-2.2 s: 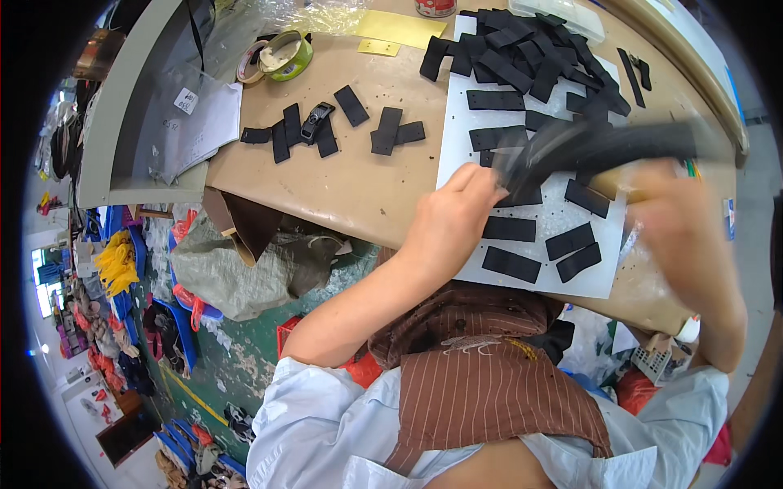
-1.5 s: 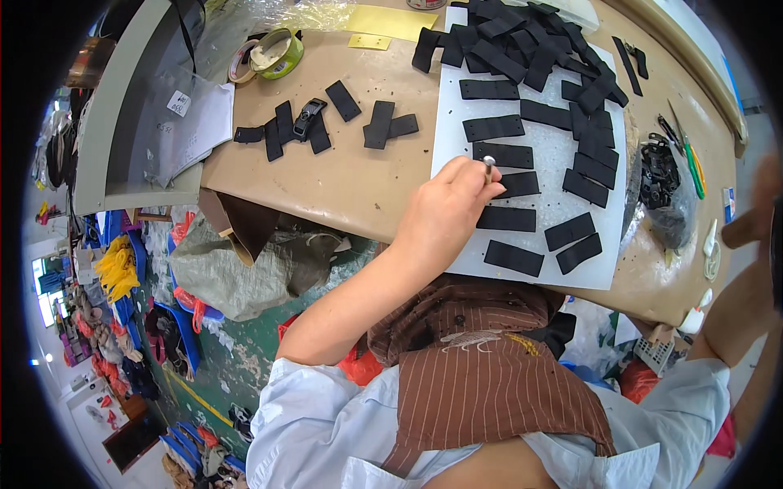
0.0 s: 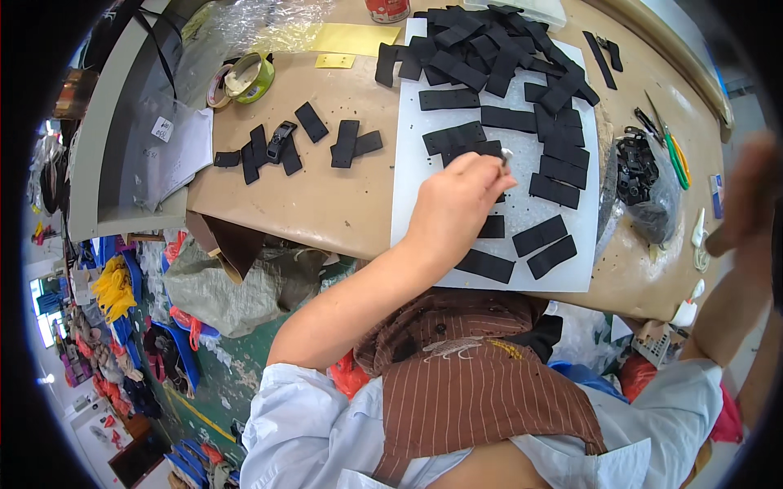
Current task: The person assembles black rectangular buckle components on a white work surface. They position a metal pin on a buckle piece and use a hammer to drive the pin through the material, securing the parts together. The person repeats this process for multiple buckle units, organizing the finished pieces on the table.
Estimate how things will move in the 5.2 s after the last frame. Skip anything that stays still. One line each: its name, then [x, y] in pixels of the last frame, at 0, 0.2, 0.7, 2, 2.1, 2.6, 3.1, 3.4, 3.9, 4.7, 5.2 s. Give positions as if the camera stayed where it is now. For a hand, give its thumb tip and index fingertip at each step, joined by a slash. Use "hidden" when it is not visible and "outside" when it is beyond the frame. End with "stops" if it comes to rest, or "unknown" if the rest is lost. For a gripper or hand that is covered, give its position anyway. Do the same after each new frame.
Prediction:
hammer with wooden handle: [759, 208] [713, 127] [763, 255] [668, 154] [736, 256] [615, 167] [530, 201] [677, 163] [680, 186] [716, 155] [687, 182]
metal punch pin: [504, 163] [470, 146] [505, 168] [429, 190] [429, 190] [426, 189] [441, 180] [451, 174] [478, 187] [470, 180] [481, 195]
left hand: [499, 179]/[491, 176] [496, 173]/[477, 176] [500, 189]/[487, 183] [441, 209]/[443, 197] [445, 207]/[446, 195] [445, 208]/[439, 205] [449, 228]/[441, 219] [476, 196]/[473, 192] [490, 208]/[486, 203] [490, 202]/[480, 196] [495, 216]/[484, 215]
right hand: [742, 217]/[702, 177] [715, 206]/[677, 190] [680, 243]/[665, 181] [694, 211]/[659, 213] unknown

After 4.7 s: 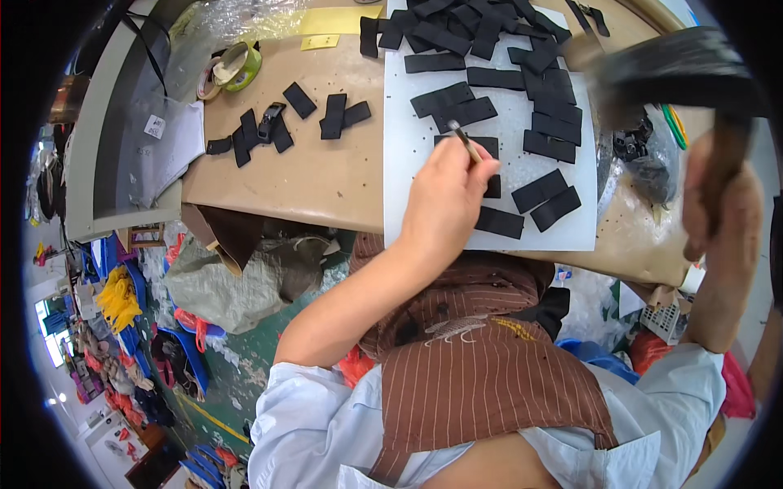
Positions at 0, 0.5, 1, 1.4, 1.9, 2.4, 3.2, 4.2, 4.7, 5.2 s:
hammer with wooden handle: [710, 92] [686, 124] [765, 244] [682, 165] [631, 179] [750, 244] [752, 256] [716, 181] [712, 206] [762, 279]
metal punch pin: [466, 142] [478, 156] [512, 174] [417, 156] [452, 191] [472, 195] [474, 201] [510, 187] [509, 187] [530, 209]
left hand: [488, 163]/[477, 158] [495, 176]/[483, 176] [512, 190]/[502, 183] [450, 172]/[454, 162] [469, 207]/[468, 201] [481, 212]/[475, 203] [482, 218]/[478, 206] [519, 207]/[513, 206] [524, 213]/[509, 209] [524, 225]/[523, 218]
right hand: [735, 168]/[684, 168] [707, 177]/[672, 185] unknown

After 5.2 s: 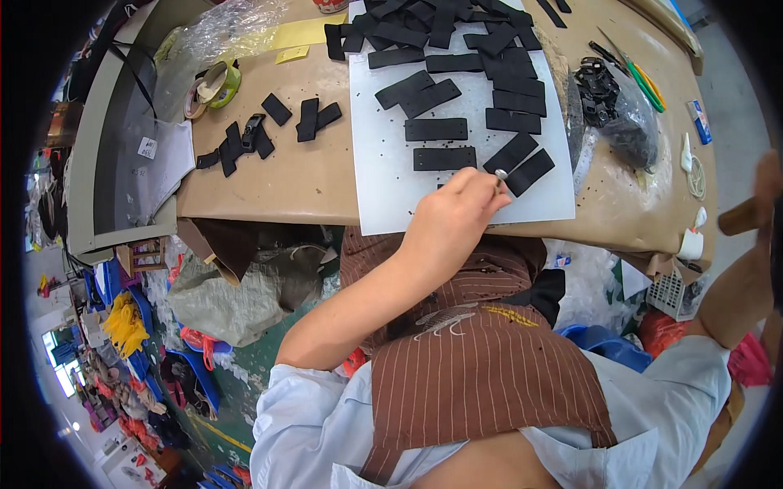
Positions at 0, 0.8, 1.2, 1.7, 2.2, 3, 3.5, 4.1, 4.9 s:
hammer with wooden handle: [756, 214] [656, 146] [569, 160] [571, 151] [675, 85] [674, 110] [673, 122] [677, 110] [691, 121]
metal punch pin: [500, 181] [494, 86] [473, 138] [476, 133] [509, 148] [498, 150] [519, 123] stops
left hand: [497, 198]/[494, 191] [510, 117]/[505, 117] [488, 156]/[489, 146] [488, 149]/[486, 144] [499, 165]/[492, 154] [506, 166]/[493, 158] [529, 139]/[525, 138] [537, 142]/[528, 138] [539, 147]/[531, 144]
right hand: [738, 175]/[702, 173] [668, 179]/[647, 190] [583, 184]/[597, 185] [588, 179]/[601, 184] [715, 138]/[687, 137] unknown

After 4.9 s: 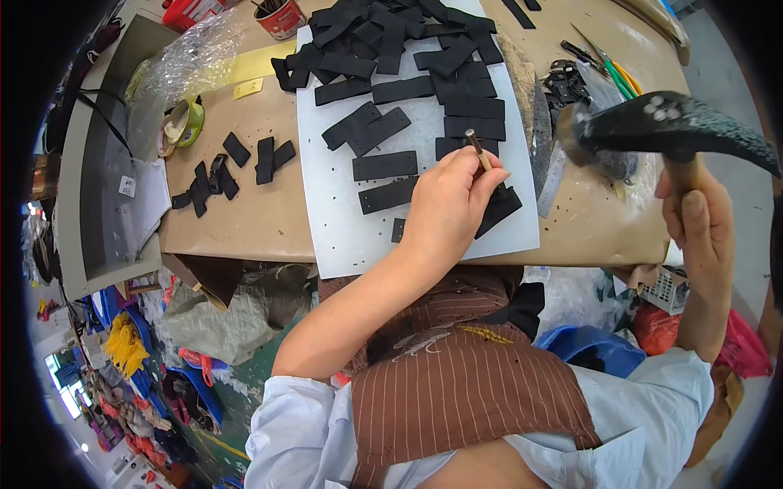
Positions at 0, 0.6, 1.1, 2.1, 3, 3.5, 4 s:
hammer with wooden handle: [675, 141] [565, 165] [609, 180] [688, 185] [607, 192] [651, 190] hidden
metal punch pin: [480, 152] [473, 144] [480, 150] [453, 144] [454, 185] [453, 190] [463, 196]
left hand: [498, 172]/[491, 169] [490, 165]/[488, 163] [496, 173]/[491, 170] [478, 166]/[480, 161] [467, 201]/[469, 196] [473, 213]/[461, 203] [476, 213]/[471, 205]
right hand: [701, 189]/[662, 176] [575, 196]/[593, 200] [615, 213]/[619, 221] [701, 237]/[669, 222] [622, 222]/[622, 231] [645, 250]/[628, 224] unknown

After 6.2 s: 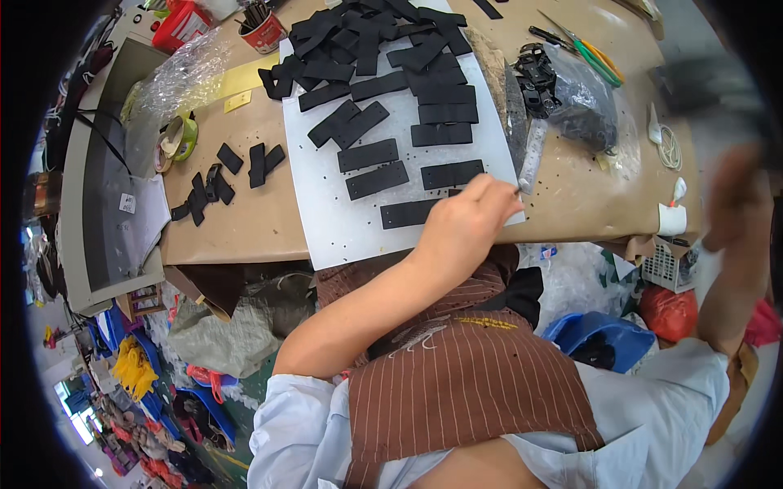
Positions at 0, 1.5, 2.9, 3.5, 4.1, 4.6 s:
hammer with wooden handle: [728, 110] [533, 151] stops
metal punch pin: [516, 192] [357, 125] [206, 231] [318, 166] [389, 218] [375, 241]
black folded strap piece: hidden hidden hidden [364, 116] [364, 116] [364, 225]
black folded strap piece: hidden hidden hidden [387, 105] [387, 105] [378, 127]
black folded strap piece: hidden hidden hidden [424, 130] [445, 170] [420, 164]
black folded strap piece: hidden hidden hidden [440, 110] [458, 149] [436, 138]
left hand: [511, 209]/[500, 199] [380, 202]/[336, 150] [240, 228]/[220, 234] [330, 176]/[320, 144] [374, 227]/[362, 228] [365, 249]/[351, 246]

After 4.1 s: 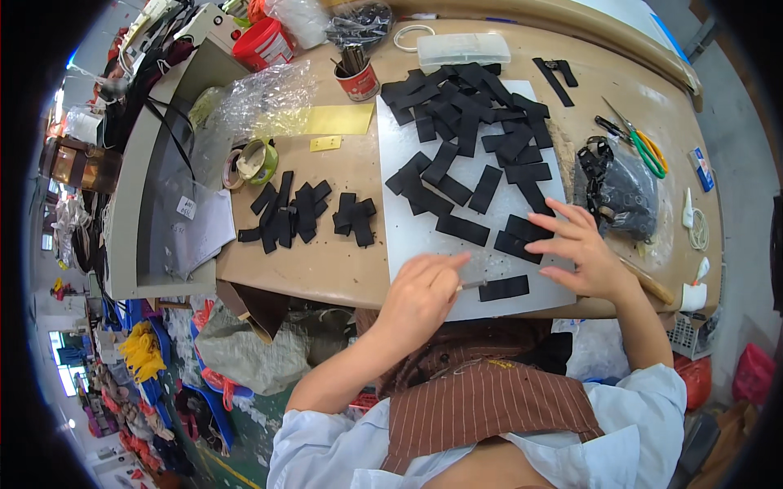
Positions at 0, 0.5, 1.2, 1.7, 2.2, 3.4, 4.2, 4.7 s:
metal punch pin: [469, 285] [452, 302] [469, 287] [434, 236] [434, 262] [441, 244] [441, 242] [435, 246]
black folded strap piece: [462, 229] [449, 289] [453, 292] [453, 292] hidden hidden hidden hidden
black folded strap piece: [486, 189] [474, 206] [467, 243] [465, 248] [482, 265] [490, 261] [496, 267] [499, 267]
black folded strap piece: [519, 248] [503, 242] stops
black folded strap piece: [530, 230] [516, 219] stops
left hand: [452, 290]/[446, 290] [441, 307]/[431, 304] [445, 284]/[438, 283] [457, 268]/[439, 249] [483, 275]/[440, 277] [493, 276]/[453, 270] [483, 276]/[449, 270] [483, 280]/[444, 273]
right hand: [547, 269]/[533, 249] [494, 213]/[481, 195] [490, 261]/[487, 248] [494, 262]/[491, 251] [504, 273]/[500, 258] [505, 267]/[503, 251] [508, 264]/[510, 266] [510, 273]/[520, 274]

